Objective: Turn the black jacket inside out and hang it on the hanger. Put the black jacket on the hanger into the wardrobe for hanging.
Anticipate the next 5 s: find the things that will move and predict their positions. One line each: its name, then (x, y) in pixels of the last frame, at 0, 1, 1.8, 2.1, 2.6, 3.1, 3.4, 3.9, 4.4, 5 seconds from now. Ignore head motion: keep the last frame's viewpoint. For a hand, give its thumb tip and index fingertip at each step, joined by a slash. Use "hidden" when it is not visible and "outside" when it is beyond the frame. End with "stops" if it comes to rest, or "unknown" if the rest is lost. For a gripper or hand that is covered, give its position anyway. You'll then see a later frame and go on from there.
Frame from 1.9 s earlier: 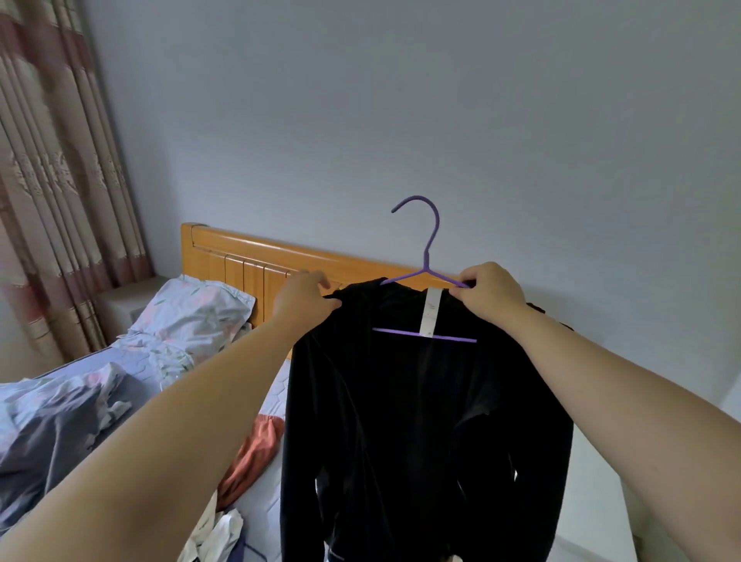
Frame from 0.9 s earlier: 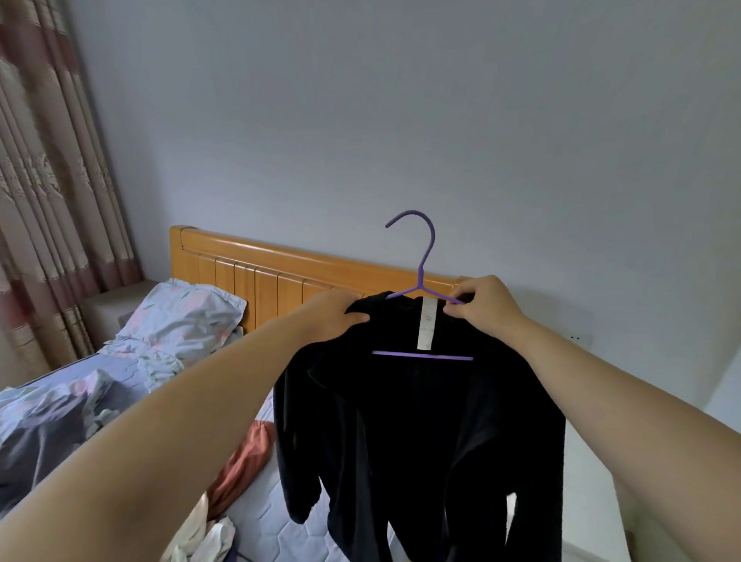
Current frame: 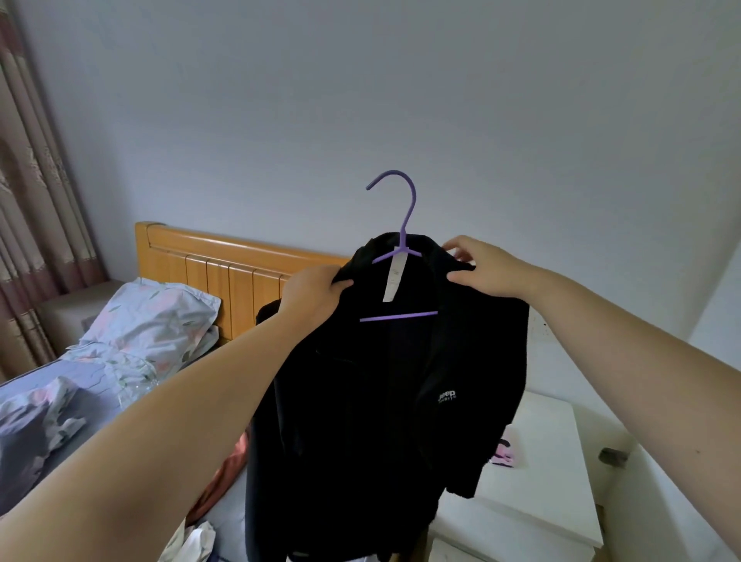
black jacket: (382, 400) (442, 395) (462, 417) (475, 411) (517, 411) (610, 481) outside outside hidden hidden
purple hanger: (402, 248) (456, 255) (480, 285) (491, 273) (560, 268) outside outside hidden hidden hidden
left hand: (345, 274)/(339, 282) (418, 264)/(415, 265) (448, 279)/(441, 302) (456, 267)/(457, 284) (501, 290)/(491, 291) (550, 356)/(515, 338) outside outside unknown
right hand: (445, 274)/(441, 254) (499, 273)/(499, 270) (507, 259)/(495, 270) (521, 307)/(528, 307) (585, 297)/(599, 306) outside outside unknown

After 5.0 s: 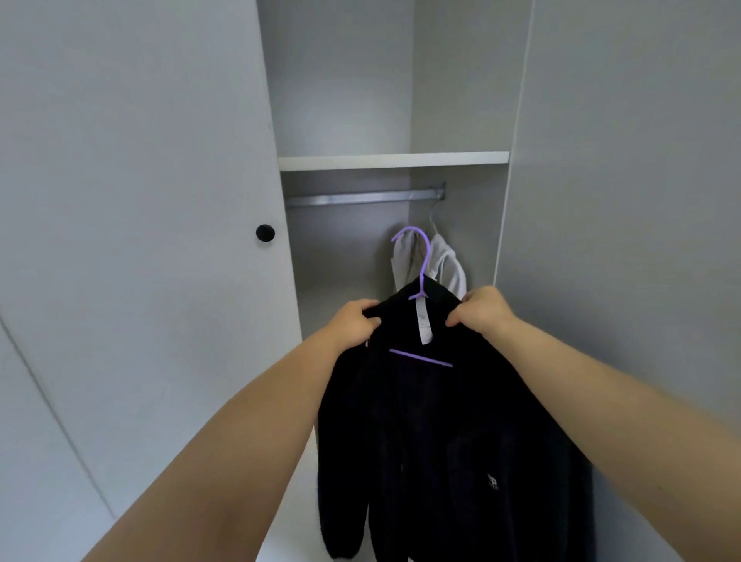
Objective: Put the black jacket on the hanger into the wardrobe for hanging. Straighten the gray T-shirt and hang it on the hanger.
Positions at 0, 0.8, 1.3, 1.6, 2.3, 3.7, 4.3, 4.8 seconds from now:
black jacket: (434, 435) (400, 303) (401, 294) (400, 293) (397, 298) (358, 308) hidden hidden
purple hanger: (421, 293) (393, 214) (395, 208) (389, 209) (388, 213) (363, 221) hidden hidden
left hand: (377, 320)/(379, 301) (355, 223)/(356, 195) (357, 198)/(350, 191) (357, 198)/(351, 190) (356, 199)/(352, 191) (532, 382)/(550, 335) unknown
right hand: (443, 326)/(455, 321) (405, 232)/(411, 238) (402, 223)/(405, 226) (401, 232)/(402, 232) (399, 238)/(407, 228) (590, 423)/(608, 376) unknown

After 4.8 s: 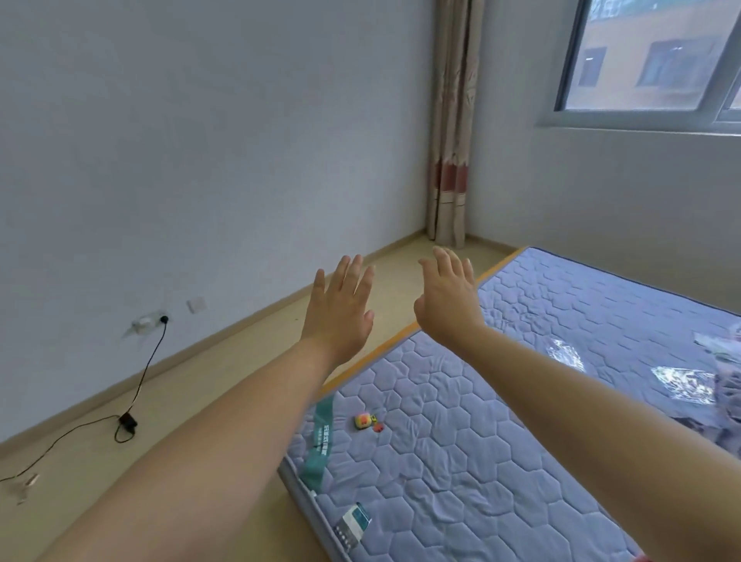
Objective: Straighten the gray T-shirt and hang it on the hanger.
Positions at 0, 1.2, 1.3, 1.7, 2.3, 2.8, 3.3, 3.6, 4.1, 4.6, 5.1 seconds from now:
left hand: (370, 305)/(367, 262) (266, 208)/(266, 189) (271, 202)/(273, 185) (327, 166)/(333, 155) (401, 143)/(406, 133) (470, 137)/(476, 128) (542, 130)/(548, 119) (594, 129)/(604, 120) (696, 149)/(716, 141) outside outside
right hand: (430, 295)/(425, 257) (273, 203)/(287, 186) (278, 196)/(294, 183) (335, 170)/(349, 161) (411, 144)/(421, 137) (476, 137)/(489, 132) (545, 130)/(559, 127) (595, 125)/(611, 125) (697, 146)/(716, 149) outside outside

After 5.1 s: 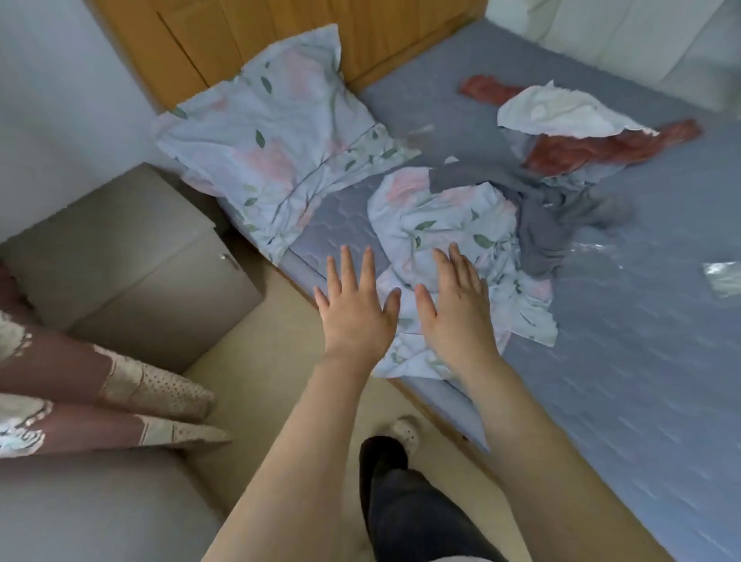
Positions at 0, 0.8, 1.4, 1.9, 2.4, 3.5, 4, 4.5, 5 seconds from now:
gray T-shirt: (542, 206) (542, 206) (531, 204) (530, 203) (527, 201) (493, 318) (492, 320) (588, 559) outside
left hand: (396, 285)/(366, 243) (455, 242)/(457, 209) (457, 273)/(463, 242) (455, 268)/(462, 240) (501, 248)/(515, 221) (479, 309)/(487, 299) (495, 312)/(508, 308) outside/(619, 556) outside
right hand: (420, 282)/(438, 248) (465, 242)/(483, 239) (532, 258)/(562, 257) (528, 268)/(527, 261) (512, 264)/(506, 253) (512, 306)/(502, 321) (520, 303)/(519, 302) outside outside

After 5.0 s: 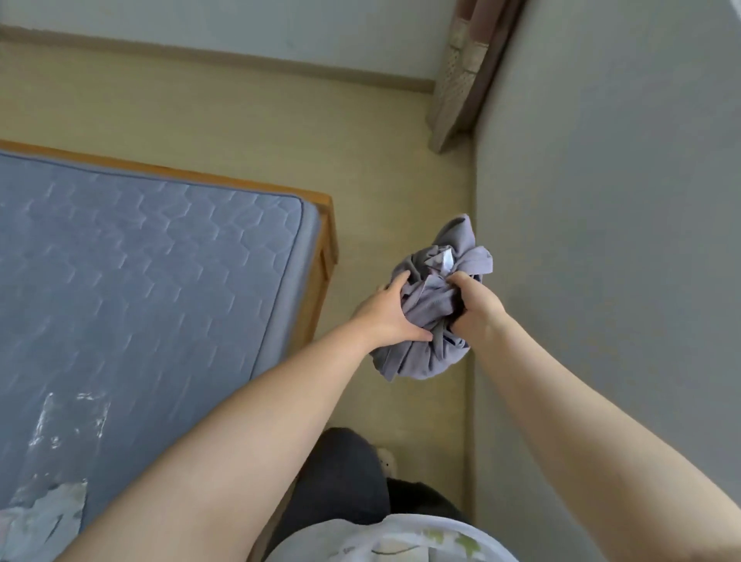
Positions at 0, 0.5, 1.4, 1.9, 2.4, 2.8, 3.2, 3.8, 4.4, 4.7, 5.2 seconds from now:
gray T-shirt: (431, 304) (445, 150) (331, 16) outside outside outside outside outside outside outside outside
left hand: (435, 337)/(406, 270) (434, 148)/(431, 138) (317, 5)/(309, 1) outside outside outside outside outside outside outside outside
right hand: (438, 275)/(439, 284) (459, 108)/(451, 126) (333, 1)/outside outside outside outside outside outside outside outside outside

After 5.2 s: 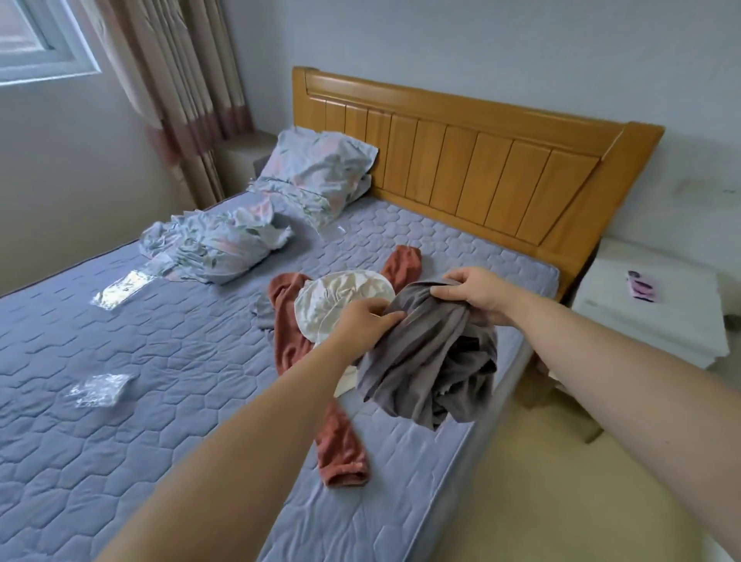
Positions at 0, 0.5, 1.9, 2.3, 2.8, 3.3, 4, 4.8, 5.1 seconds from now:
gray T-shirt: (431, 353) (445, 275) (417, 370) (419, 375) (432, 379) (441, 358) (489, 255) (486, 244) (505, 255)
left hand: (401, 311)/(402, 320) (430, 246)/(414, 244) (414, 393)/(400, 382) (420, 390)/(417, 389) (422, 363)/(414, 361) (421, 357)/(417, 363) (410, 208)/(403, 215) (406, 191)/(408, 201) (433, 223)/(441, 234)
right hand: (427, 294)/(430, 293) (461, 212)/(456, 217) (437, 372)/(436, 352) (446, 361)/(444, 363) (448, 355)/(450, 343) (448, 318)/(455, 318) (480, 136)/(479, 148) (505, 145)/(510, 159) (510, 193)/(512, 204)

